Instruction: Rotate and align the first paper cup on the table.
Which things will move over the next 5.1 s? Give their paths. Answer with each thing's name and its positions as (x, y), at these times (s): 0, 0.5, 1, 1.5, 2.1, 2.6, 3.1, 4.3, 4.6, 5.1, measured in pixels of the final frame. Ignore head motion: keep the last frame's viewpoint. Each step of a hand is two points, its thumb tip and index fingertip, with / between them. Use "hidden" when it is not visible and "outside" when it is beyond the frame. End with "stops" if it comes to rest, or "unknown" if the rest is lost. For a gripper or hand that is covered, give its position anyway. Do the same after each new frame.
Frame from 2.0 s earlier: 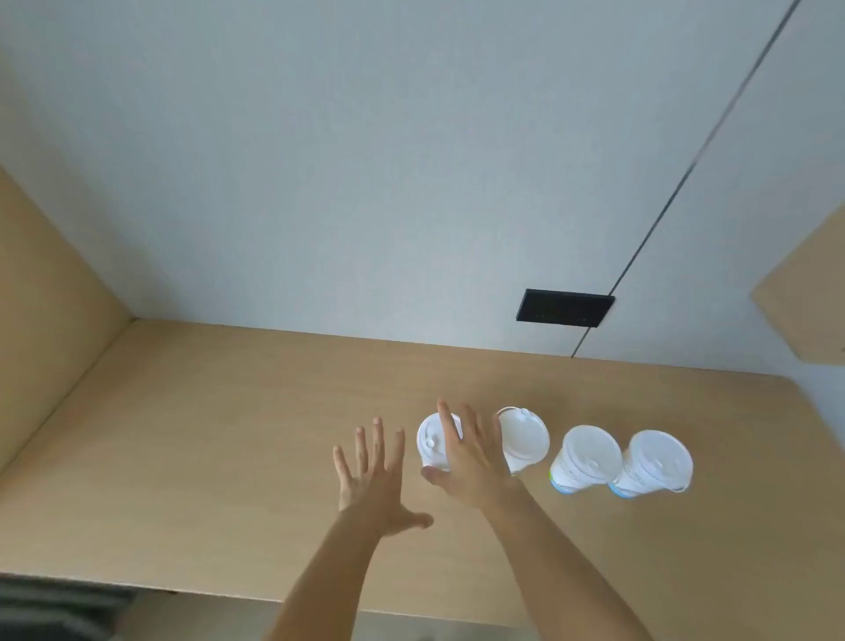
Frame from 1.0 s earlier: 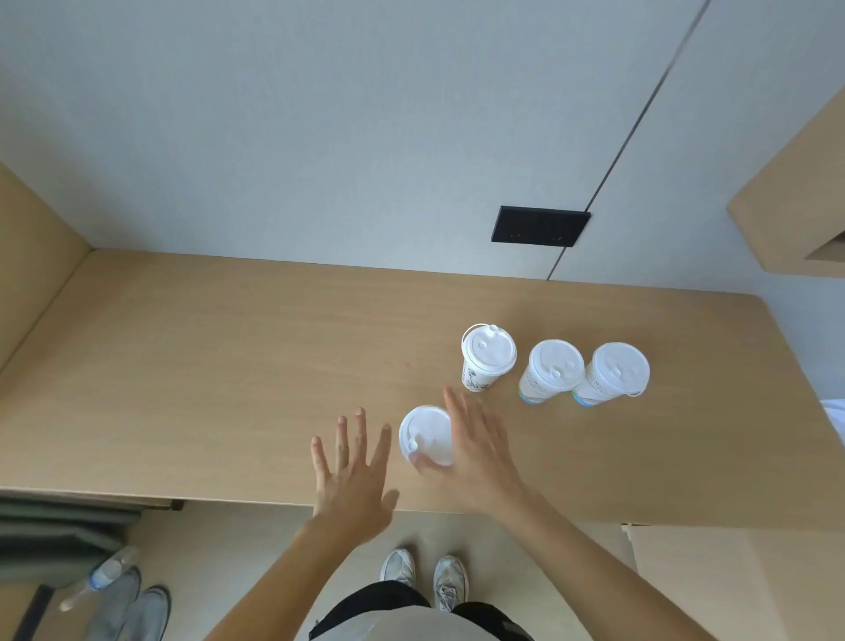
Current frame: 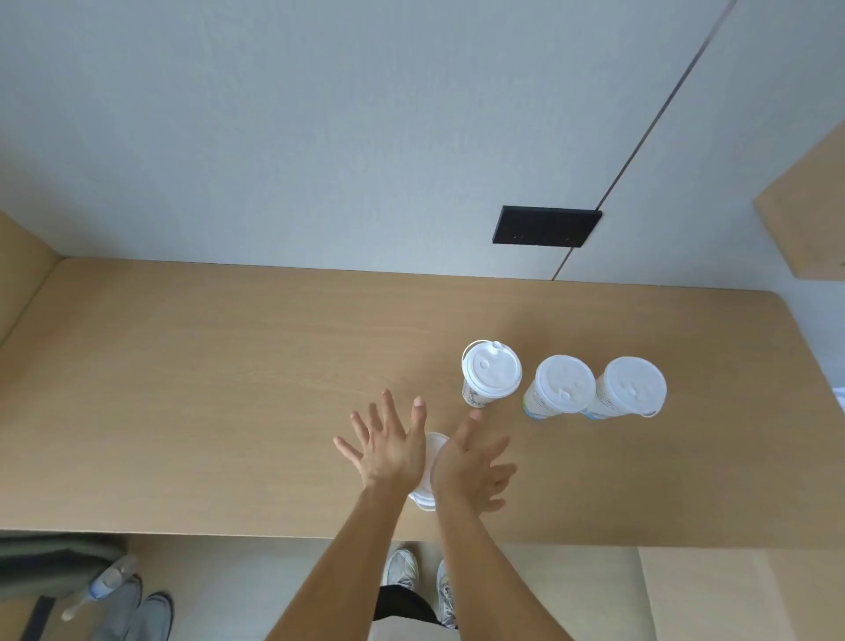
white lidded paper cup: (430, 470) (429, 473) (432, 472) (419, 476) (420, 476) (416, 473) (403, 469) (479, 502) (505, 506) (503, 499)
left hand: (419, 404)/(392, 389) (419, 390)/(399, 373) (413, 412)/(375, 398) (449, 409)/(434, 384) (393, 423)/(364, 414) (396, 410)/(393, 391) (438, 522)/(371, 442) (414, 473)/(414, 484) (437, 486)/(431, 453) (429, 488)/(431, 456)
right hand: (478, 418)/(503, 441) (480, 409)/(478, 449) (450, 397)/(486, 414) (470, 446)/(473, 498) (437, 400)/(444, 417) (471, 424)/(472, 441) (365, 487)/(389, 419) (515, 446)/(497, 452) (549, 458)/(523, 443) (556, 471)/(527, 442)

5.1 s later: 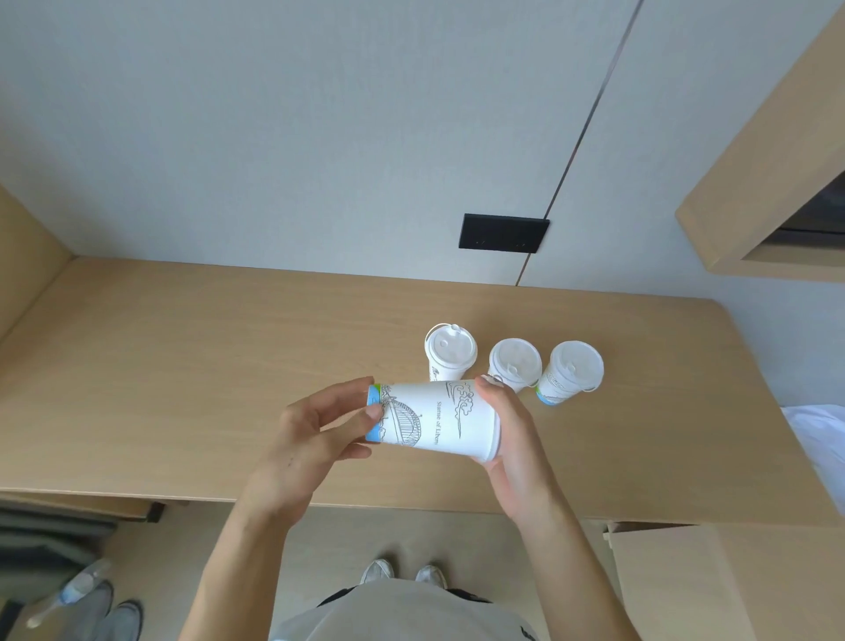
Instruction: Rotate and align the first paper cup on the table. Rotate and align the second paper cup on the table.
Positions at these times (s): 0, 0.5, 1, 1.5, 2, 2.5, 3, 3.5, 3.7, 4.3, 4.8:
white lidded paper cup: (434, 418) (432, 422) (426, 420) (432, 422) (454, 434) (464, 439) (428, 419) (397, 402) (364, 381) (331, 371) (329, 374)
left hand: (374, 406)/(378, 385) (382, 406)/(377, 389) (365, 406)/(367, 388) (378, 416)/(371, 388) (397, 436)/(392, 398) (416, 440)/(420, 412) (515, 455)/(484, 377) (371, 429)/(333, 348) (363, 437)/(322, 354) (334, 429)/(302, 362) (327, 429)/(290, 358)
right hand: (472, 386)/(460, 380) (471, 389)/(460, 377) (463, 398)/(454, 376) (466, 404)/(455, 385) (498, 413)/(481, 392) (511, 409)/(487, 391) unknown

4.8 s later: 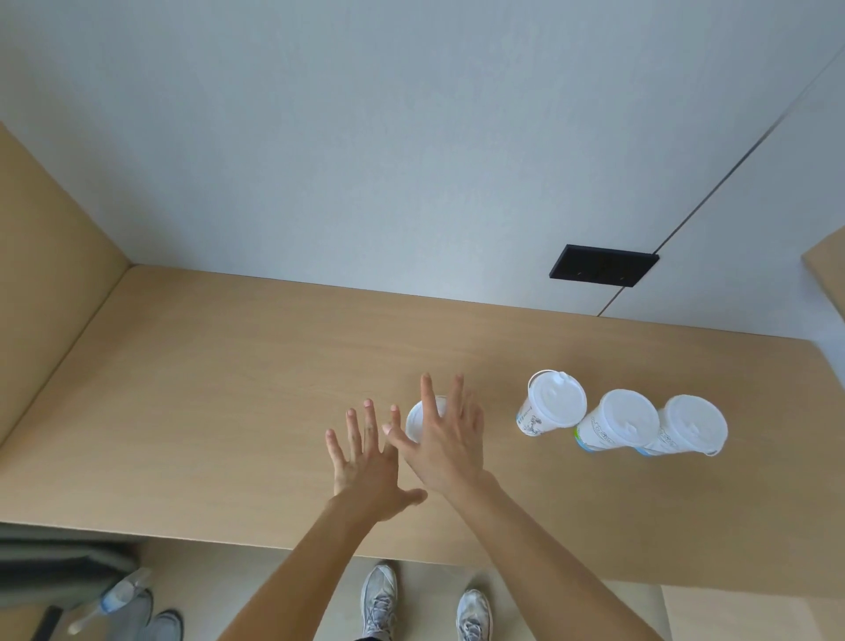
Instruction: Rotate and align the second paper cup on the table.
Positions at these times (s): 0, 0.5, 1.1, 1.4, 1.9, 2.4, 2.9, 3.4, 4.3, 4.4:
white lidded paper cup: (551, 403) (551, 403) (543, 400) (549, 468) (564, 506) (559, 508) (562, 511) (569, 517) (562, 516) (560, 515)
left hand: (430, 488)/(388, 404) (569, 449)/(515, 361) (550, 463)/(520, 385) (566, 535)/(531, 449) (568, 583)/(521, 483) (533, 459)/(504, 452) (532, 459)/(499, 443) (602, 449)/(564, 416) (580, 448)/(550, 411) (596, 448)/(562, 411)
right hand: (384, 422)/(426, 379) (553, 374)/(595, 333) (524, 411)/(535, 381) (536, 481)/(539, 447) (551, 497)/(560, 459) (599, 455)/(601, 465) (599, 456)/(609, 458) (623, 496)/(622, 509) (608, 476)/(612, 495) (604, 482)/(608, 510)

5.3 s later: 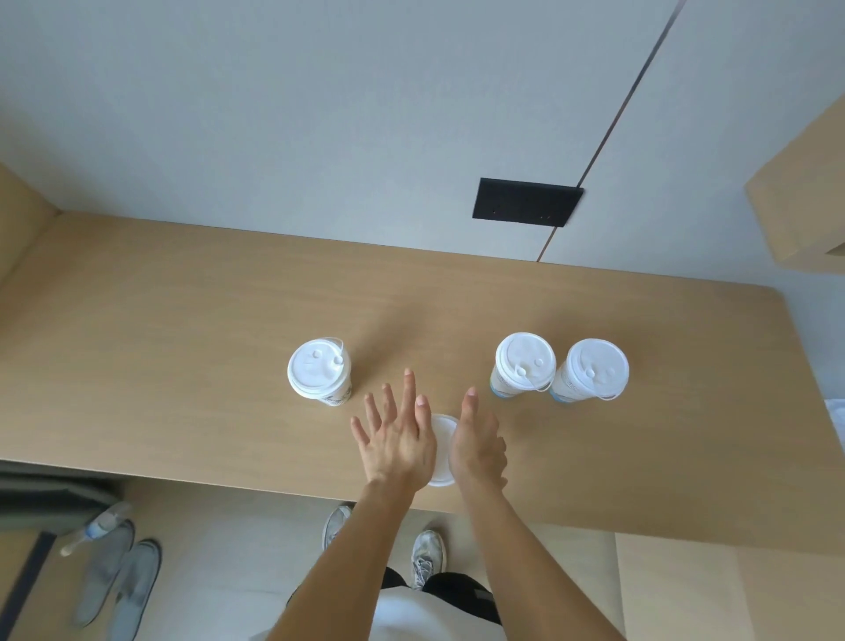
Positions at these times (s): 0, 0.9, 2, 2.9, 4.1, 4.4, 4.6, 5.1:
white lidded paper cup: (442, 449) (427, 442) (436, 467) (372, 454) (345, 435) (352, 436) stops
left hand: (417, 400)/(404, 369) (449, 503)/(404, 416) (390, 440)/(403, 421) (315, 425)/(327, 418) (284, 396)/(303, 393) (288, 397)/(308, 394) (297, 410)/(312, 389) (299, 406)/(314, 395)
right hand: (479, 390)/(481, 407) (376, 453)/(411, 403) (458, 421)/(459, 428) (407, 408)/(402, 392) (385, 400)/(388, 380) (397, 398)/(402, 376) (404, 396)/(413, 369) (398, 401)/(412, 376)

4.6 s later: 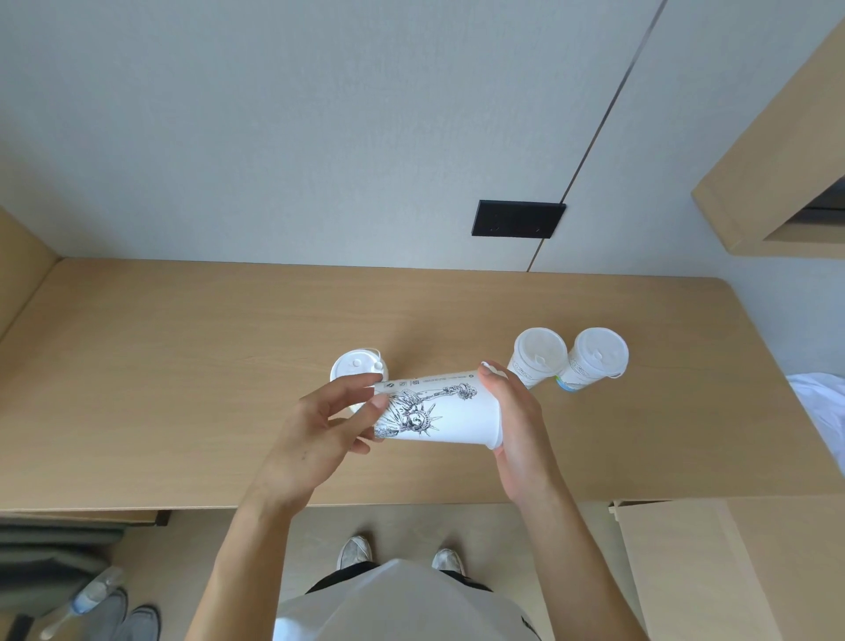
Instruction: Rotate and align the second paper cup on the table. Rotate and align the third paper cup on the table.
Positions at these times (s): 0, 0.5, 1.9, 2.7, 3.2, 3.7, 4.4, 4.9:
white lidded paper cup: (437, 410) (434, 412) (431, 410) (461, 413) (489, 419) (515, 424) (448, 365) (388, 443)
left hand: (384, 393)/(386, 378) (381, 392)/(388, 384) (367, 397)/(371, 383) (419, 404)/(416, 376) (606, 519)/(561, 421) (542, 476)/(494, 390) (468, 422)/(422, 362) (422, 486)/(371, 439)
right hand: (481, 367)/(472, 352) (476, 373)/(471, 358) (475, 373)/(465, 357) (508, 383)/(490, 371) unknown

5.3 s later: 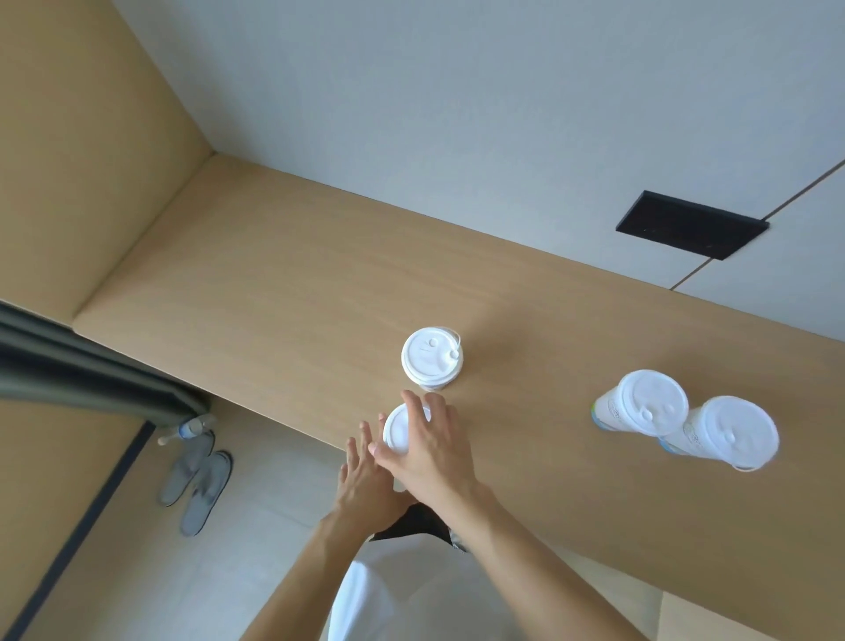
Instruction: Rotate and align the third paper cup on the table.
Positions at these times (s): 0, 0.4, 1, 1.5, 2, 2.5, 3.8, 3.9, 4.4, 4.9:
white lidded paper cup: (642, 403) (642, 403) (642, 403) (640, 404) (597, 488) (599, 489) (586, 489) (586, 486) stops
left hand: (425, 485)/(388, 423) (433, 491)/(357, 410) (579, 455)/(561, 331) (604, 468)/(613, 375) (576, 557)/(575, 456) (582, 482)/(549, 434) (615, 415)/(604, 385) (647, 418)/(629, 388) (583, 434)/(561, 405) (603, 416)/(591, 383)
right hand: (371, 454)/(406, 409) (371, 445)/(415, 388) (596, 403)/(649, 352) (619, 428)/(655, 366) (584, 539)/(606, 460) (581, 509)/(625, 444) (656, 478)/(650, 494) (655, 488)/(640, 511) (638, 425)/(638, 438) (663, 445)/(640, 448)

